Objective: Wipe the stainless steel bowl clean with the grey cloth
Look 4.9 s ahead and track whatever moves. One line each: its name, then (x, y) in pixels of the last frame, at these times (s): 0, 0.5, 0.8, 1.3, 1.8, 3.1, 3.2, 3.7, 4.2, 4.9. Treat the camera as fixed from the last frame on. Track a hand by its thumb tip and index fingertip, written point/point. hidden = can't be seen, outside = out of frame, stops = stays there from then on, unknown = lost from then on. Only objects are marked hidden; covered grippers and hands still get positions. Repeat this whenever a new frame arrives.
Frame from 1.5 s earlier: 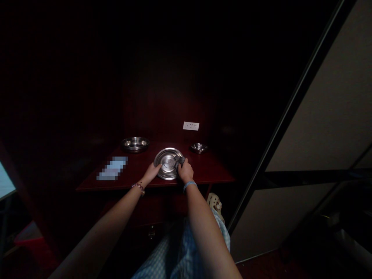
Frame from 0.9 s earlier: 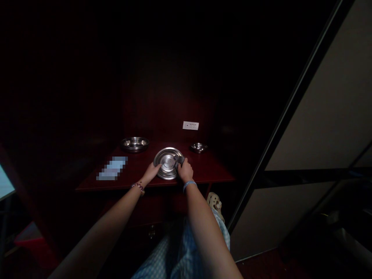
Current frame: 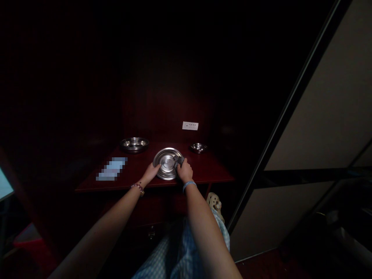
grey cloth: (180, 161) (180, 161) (180, 161) (180, 161) (180, 161) (185, 155) (186, 153) (181, 154) (176, 156) (168, 157)
right hand: (179, 165)/(182, 161) (179, 165)/(183, 161) (179, 165)/(183, 161) (179, 165)/(182, 161) (179, 165)/(183, 162) (187, 156)/(187, 154) (187, 155)/(188, 151) (182, 157)/(182, 150) (179, 160)/(178, 151) (169, 163)/(170, 152)

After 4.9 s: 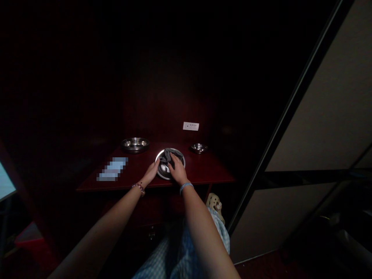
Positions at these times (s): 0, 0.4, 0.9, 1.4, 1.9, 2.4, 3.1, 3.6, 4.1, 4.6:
grey cloth: (168, 157) (166, 160) (165, 164) (165, 166) (172, 170) (175, 165) (177, 160) (175, 157) (172, 160) (174, 162)
right hand: (169, 163)/(170, 152) (165, 168)/(165, 154) (161, 171)/(161, 160) (161, 170)/(160, 166) (165, 163)/(168, 169) (167, 162)/(171, 167) (168, 164)/(172, 163) (167, 166)/(170, 162) (165, 167)/(167, 159) (167, 167)/(169, 158)

